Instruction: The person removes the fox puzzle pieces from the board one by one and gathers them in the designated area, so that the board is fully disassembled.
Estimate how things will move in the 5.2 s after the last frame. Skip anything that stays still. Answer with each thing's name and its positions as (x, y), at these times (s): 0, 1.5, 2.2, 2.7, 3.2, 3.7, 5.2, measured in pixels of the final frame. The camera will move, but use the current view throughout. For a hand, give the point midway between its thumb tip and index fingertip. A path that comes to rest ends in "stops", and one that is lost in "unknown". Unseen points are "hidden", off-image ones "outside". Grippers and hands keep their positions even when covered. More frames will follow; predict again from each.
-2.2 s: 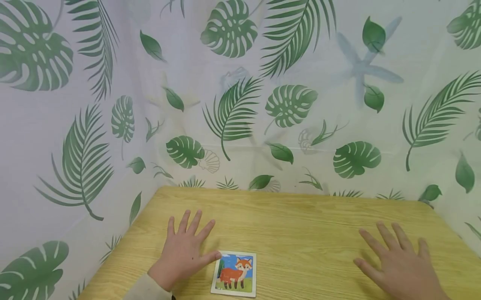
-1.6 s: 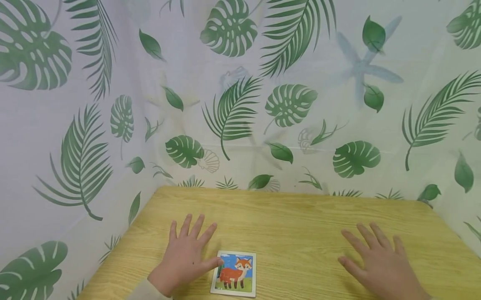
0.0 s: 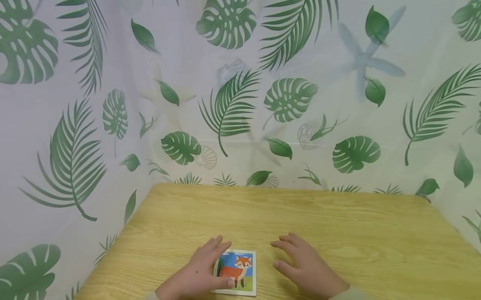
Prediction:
fox face and sky corner puzzle piece: (247, 261) (247, 261) (247, 261) (248, 259) (249, 257) (263, 253) (335, 252)
right hand: (276, 243) (257, 250) (256, 252) (255, 249) (256, 245) (270, 238) (333, 237)

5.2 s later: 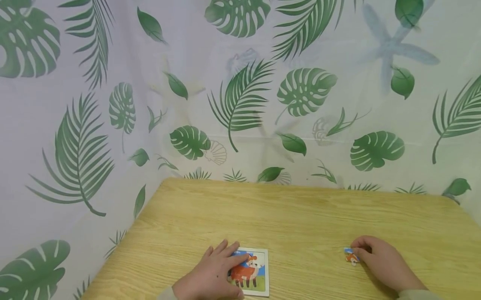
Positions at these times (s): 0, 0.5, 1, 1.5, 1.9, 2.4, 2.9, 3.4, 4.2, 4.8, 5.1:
right hand: (348, 239) (348, 241) (348, 240) (348, 240) (345, 234) (309, 240) (274, 243) (259, 245) (258, 249) stops

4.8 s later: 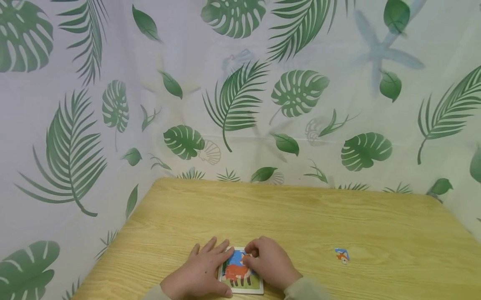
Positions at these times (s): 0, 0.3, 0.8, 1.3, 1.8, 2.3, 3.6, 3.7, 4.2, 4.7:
blue sky and fox ear puzzle piece: (241, 255) (239, 255) (239, 255) (241, 255) (239, 255) (249, 242) (305, 250) stops
right hand: (251, 247) (251, 247) (251, 244) (251, 245) (251, 244) (259, 234) (308, 237) stops

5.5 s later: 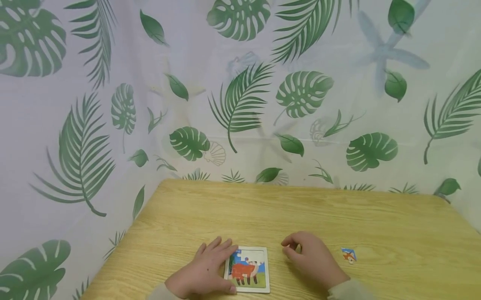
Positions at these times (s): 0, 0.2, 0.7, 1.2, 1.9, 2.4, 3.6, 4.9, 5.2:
cloud and treetop corner puzzle piece: (236, 257) (236, 257) (236, 257) (236, 257) (236, 255) (235, 254) (242, 248) (283, 245) (284, 247)
right hand: (286, 239) (273, 242) (249, 248) (248, 249) (246, 247) (246, 245) (251, 236) (287, 234) (288, 236)

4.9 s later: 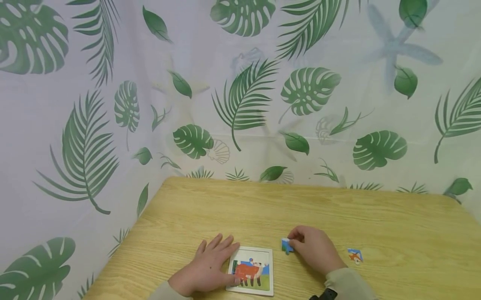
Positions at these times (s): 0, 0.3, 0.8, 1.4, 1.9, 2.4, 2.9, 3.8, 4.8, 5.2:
fox chin and chest puzzle piece: (262, 270) (262, 270) (262, 270) (262, 270) (262, 270) (262, 270) (262, 271) (260, 268) (305, 263) (326, 266)
right hand: (292, 234) (293, 235) (293, 236) (289, 234) (284, 238) (275, 249) (270, 258) (270, 255) (311, 250) (331, 253)

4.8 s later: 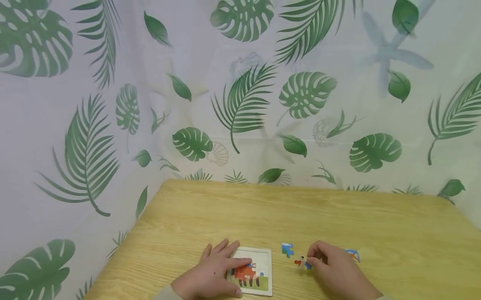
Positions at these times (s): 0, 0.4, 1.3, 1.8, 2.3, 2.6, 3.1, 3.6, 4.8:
fox chin and chest puzzle piece: (304, 263) (324, 266) (355, 275) (358, 279) stops
right hand: (309, 250) (329, 253) (354, 259) (357, 263) (356, 263) (356, 260) (344, 253) (309, 250) (255, 257)

